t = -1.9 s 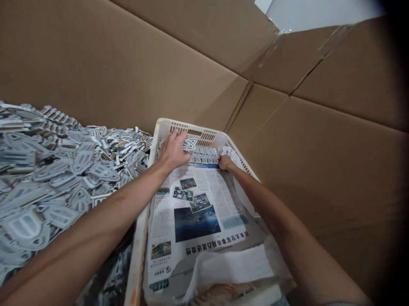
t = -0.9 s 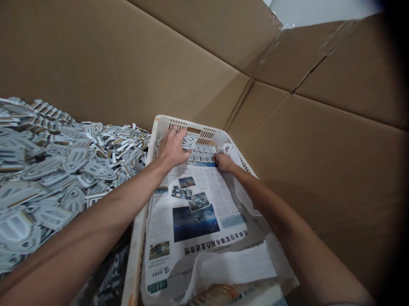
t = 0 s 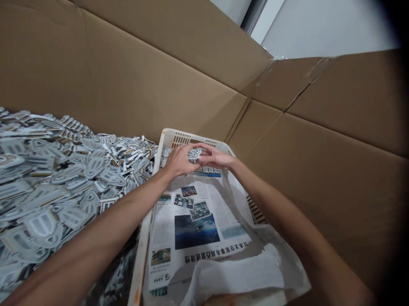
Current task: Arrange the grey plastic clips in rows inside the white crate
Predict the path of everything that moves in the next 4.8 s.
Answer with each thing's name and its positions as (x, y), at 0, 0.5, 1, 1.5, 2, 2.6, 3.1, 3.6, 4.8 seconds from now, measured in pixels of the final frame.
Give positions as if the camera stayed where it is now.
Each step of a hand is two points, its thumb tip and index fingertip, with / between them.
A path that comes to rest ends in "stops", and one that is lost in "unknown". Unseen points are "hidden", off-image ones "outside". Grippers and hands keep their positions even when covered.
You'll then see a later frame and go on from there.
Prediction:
stack of grey plastic clips: (194, 156) (194, 155) (187, 147) (185, 143) (176, 136) (175, 135) (176, 135) (179, 139) (182, 146)
grey plastic clip: hidden (172, 195) (171, 194) (178, 193) (167, 180) (164, 180) (164, 178) hidden hidden
left hand: (199, 162)/(199, 147) (193, 159)/(192, 154) (189, 151)/(186, 144) (187, 147)/(184, 141) (180, 136)/(175, 137) (177, 135)/(174, 137) (179, 136)/(175, 137) (183, 144)/(179, 140) (182, 152)/(180, 142)
right hand: (200, 161)/(192, 150) (198, 185)/(195, 179) (174, 200)/(168, 192) (177, 203)/(179, 190) (165, 183)/(168, 180) (163, 178)/(166, 178) (163, 177)/(165, 176) unknown

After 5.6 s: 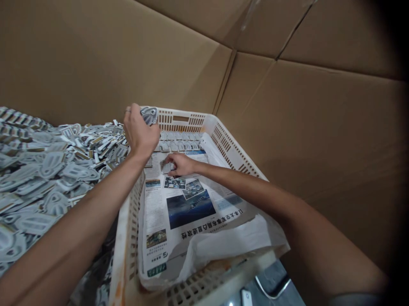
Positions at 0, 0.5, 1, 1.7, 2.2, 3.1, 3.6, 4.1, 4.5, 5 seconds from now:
stack of grey plastic clips: (149, 115) (147, 113) (151, 114) (153, 116) (160, 124) (154, 123) stops
grey plastic clip: (167, 168) (159, 160) (158, 159) (157, 158) (156, 160) (156, 160) hidden hidden hidden hidden
grey plastic clip: hidden hidden hidden hidden hidden (174, 165) (166, 159) stops
left hand: (155, 117)/(147, 113) (149, 115)/(145, 110) (153, 117)/(149, 112) (156, 118)/(151, 112) (159, 132)/(158, 121) (158, 127)/(155, 120) stops
right hand: (169, 175)/(167, 164) (162, 168)/(160, 158) (161, 166)/(157, 157) (159, 167)/(156, 156) (165, 129)/(171, 126) (176, 173)/(174, 164) (169, 166)/(170, 159) (169, 167)/(169, 161) (173, 166)/(172, 162) (175, 159)/(169, 151)

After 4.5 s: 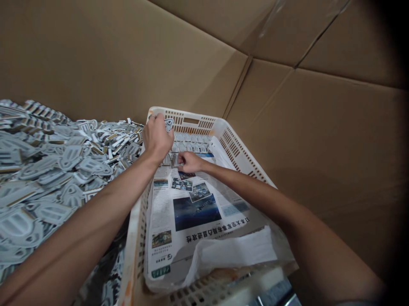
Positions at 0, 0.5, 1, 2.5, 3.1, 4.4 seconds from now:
right hand: (181, 167)/(180, 163) (183, 160)/(178, 151) (184, 159)/(177, 152) (177, 167)/(180, 165) (176, 167)/(178, 165) (177, 166)/(176, 164)

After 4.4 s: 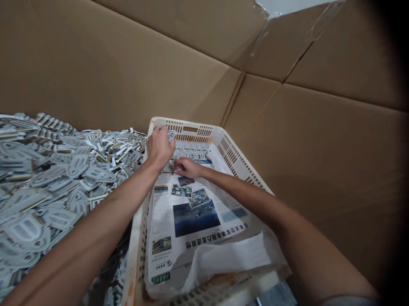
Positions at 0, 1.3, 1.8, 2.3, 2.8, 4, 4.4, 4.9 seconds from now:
stack of grey plastic clips: (171, 136) (169, 137) (176, 144) hidden hidden hidden hidden hidden
grey plastic clip: hidden hidden hidden (191, 162) (187, 170) hidden hidden hidden
left hand: (173, 140)/(171, 135) (172, 140)/(168, 136) (178, 149)/(177, 141) (169, 150)/(172, 144) (171, 148)/(172, 143) (166, 137)/(167, 131) stops
right hand: (177, 173)/(177, 171) (180, 173)/(177, 170) (176, 142)/(180, 143) (191, 165)/(189, 165) (187, 177)/(185, 167) (163, 175)/(163, 167) (160, 172)/(160, 168) (164, 172)/(162, 170)

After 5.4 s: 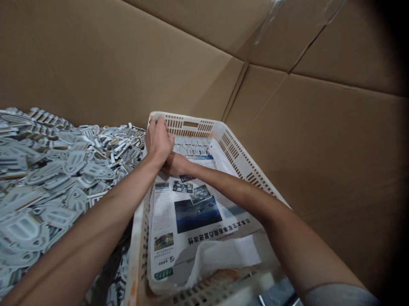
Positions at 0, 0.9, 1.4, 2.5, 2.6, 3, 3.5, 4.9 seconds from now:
grey plastic clip: hidden hidden hidden (202, 168) (201, 170) (195, 163) (191, 162) (179, 165)
left hand: (167, 135)/(168, 128) (166, 134)/(168, 128) (170, 134)/(171, 133) (169, 124)/(171, 130) stops
right hand: (164, 169)/(163, 167) (172, 168)/(172, 164) (174, 156)/(174, 149) (203, 184)/(200, 171) (205, 183)/(201, 172) (197, 173)/(197, 166) (194, 170)/(194, 163) (184, 171)/(185, 170)

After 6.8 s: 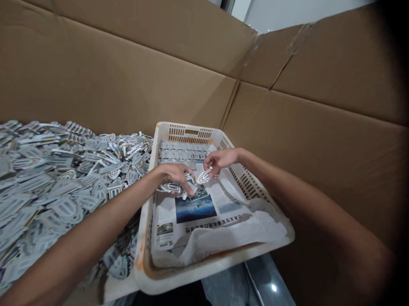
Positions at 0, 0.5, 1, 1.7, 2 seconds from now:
grey plastic clip: (204, 176) (208, 169) (203, 171) (200, 165) (199, 165)
left hand: (194, 197)/(195, 179) (189, 196)/(191, 181) (185, 200)/(188, 183) (181, 201)/(185, 181) (182, 199)/(185, 179)
right hand: (210, 178)/(209, 175) (207, 169)/(211, 168) (202, 172)/(205, 170) (199, 168)/(202, 169) (200, 168)/(202, 169)

